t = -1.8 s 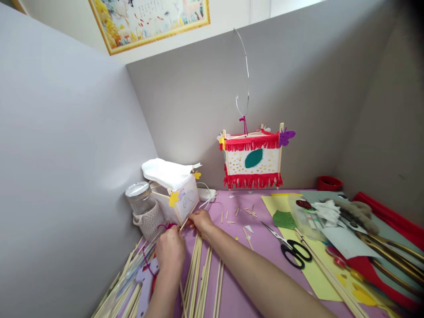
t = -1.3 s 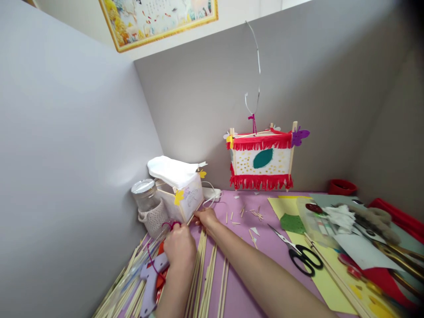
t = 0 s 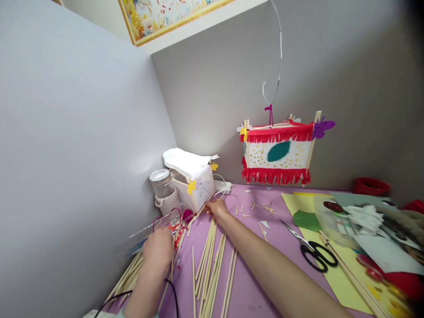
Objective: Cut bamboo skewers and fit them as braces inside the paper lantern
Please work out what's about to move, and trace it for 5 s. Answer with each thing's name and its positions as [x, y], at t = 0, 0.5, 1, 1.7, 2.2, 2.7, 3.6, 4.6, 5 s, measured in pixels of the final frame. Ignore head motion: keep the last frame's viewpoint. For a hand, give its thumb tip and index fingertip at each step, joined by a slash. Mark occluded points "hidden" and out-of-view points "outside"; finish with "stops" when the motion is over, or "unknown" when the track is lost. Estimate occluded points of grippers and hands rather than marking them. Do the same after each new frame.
lavender hot glue gun: [146, 250] [158, 250] stops
left hand: [164, 240]/[170, 241] [207, 222]/[208, 223] [198, 216]/[199, 215] stops

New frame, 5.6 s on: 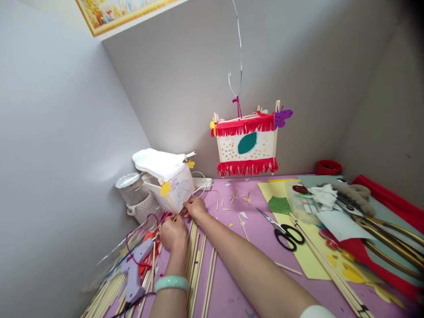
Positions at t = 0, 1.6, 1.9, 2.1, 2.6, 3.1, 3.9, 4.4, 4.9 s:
large gold-handled scissors: [368, 224] [368, 224] [368, 224] [368, 225] [367, 225] [232, 244] [211, 229] stops

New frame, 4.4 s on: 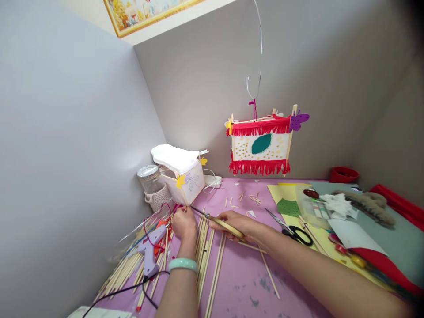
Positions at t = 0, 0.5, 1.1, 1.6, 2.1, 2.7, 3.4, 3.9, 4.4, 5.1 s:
bamboo skewer: [193, 201] [194, 201] [193, 201] [200, 202] [181, 183] [251, 221] [271, 250] [269, 250] [264, 250] [264, 249]
large gold-handled scissors: [219, 223] [219, 222] [218, 223] [224, 229] [248, 264] outside outside outside outside outside
left hand: [188, 207]/[185, 209] [188, 207]/[185, 209] [188, 207]/[186, 209] [192, 212]/[192, 213] [173, 192]/[173, 194] [241, 250]/[238, 241] [245, 274]/[250, 272] [249, 273]/[251, 270] [245, 275]/[250, 282] [245, 271]/[250, 278]
right hand: [208, 224]/[216, 226] [208, 224]/[216, 226] [207, 225]/[217, 227] [215, 231]/[225, 236] [239, 258]/[245, 268] outside outside outside outside outside

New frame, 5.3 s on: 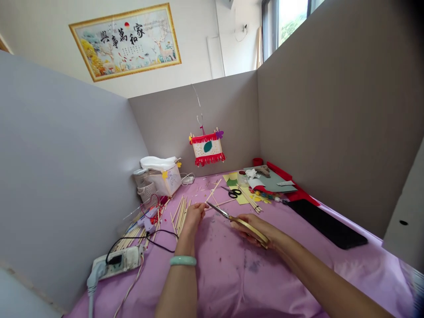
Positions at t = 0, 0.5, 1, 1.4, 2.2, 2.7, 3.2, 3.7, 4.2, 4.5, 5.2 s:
bamboo skewer: [213, 193] [212, 193] [213, 191] [208, 192] [211, 197] [214, 197] [191, 195] [197, 189] stops
large gold-handled scissors: [236, 221] [236, 219] [236, 221] [236, 219] [259, 190] [266, 183] stops
left hand: [205, 203]/[207, 208] [204, 204]/[208, 208] [207, 200]/[209, 208] [204, 202]/[204, 207] [202, 207]/[203, 209] [204, 207]/[205, 209] [181, 204]/[182, 207] [201, 175]/[201, 173] [209, 166]/[206, 162] [203, 161]/[201, 156] [184, 158]/[183, 157]
right hand: [233, 223]/[240, 229] [232, 223]/[239, 228] [233, 224]/[239, 229] [232, 221]/[238, 226] [264, 193]/[265, 190] [268, 185]/[267, 184] [225, 174]/[224, 176] [214, 165]/[215, 163] [215, 162]/[215, 159] [217, 159]/[215, 153] [225, 151]/[224, 150]

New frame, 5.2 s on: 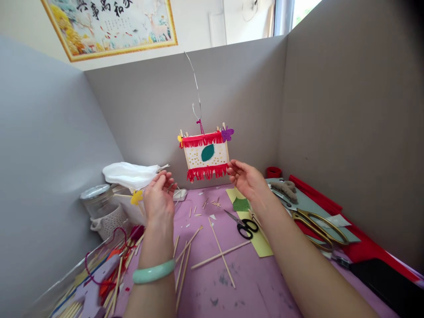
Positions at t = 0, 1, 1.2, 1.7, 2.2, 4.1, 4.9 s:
left hand: [166, 176]/[164, 173] [114, 196]/[97, 191] [107, 201]/[87, 194] [103, 203]/[82, 195] [110, 203]/[87, 195] unknown
right hand: [236, 164]/[234, 162] [241, 160]/[241, 159] [241, 161]/[241, 159] [243, 161]/[244, 160] [242, 160]/[244, 160] [155, 204]/[154, 208] [156, 206]/[154, 209]

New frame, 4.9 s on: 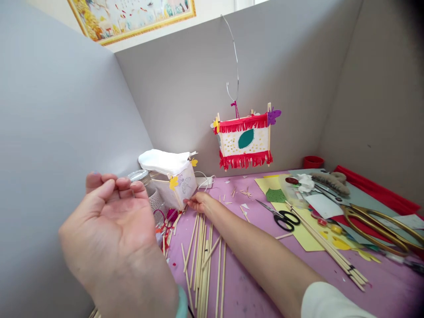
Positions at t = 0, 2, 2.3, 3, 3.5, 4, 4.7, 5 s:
red-fringed paper lantern with green leaf: [245, 140] [245, 140] [245, 140] [245, 140] [241, 143] [238, 140] [231, 117] [232, 113]
left hand: [117, 194]/[103, 189] outside [405, 299]/[403, 286] [218, 129]/[211, 128] [234, 99]/[235, 97] [238, 98]/[242, 97] [229, 73]/[230, 71] [239, 68]/[240, 65]
right hand: [187, 192]/[185, 194] [301, 154]/[296, 156] [296, 158]/[293, 161] [272, 78]/[268, 88] [232, 92]/[232, 95] [235, 80]/[237, 89] [241, 64]/[247, 72] [238, 65]/[248, 73]

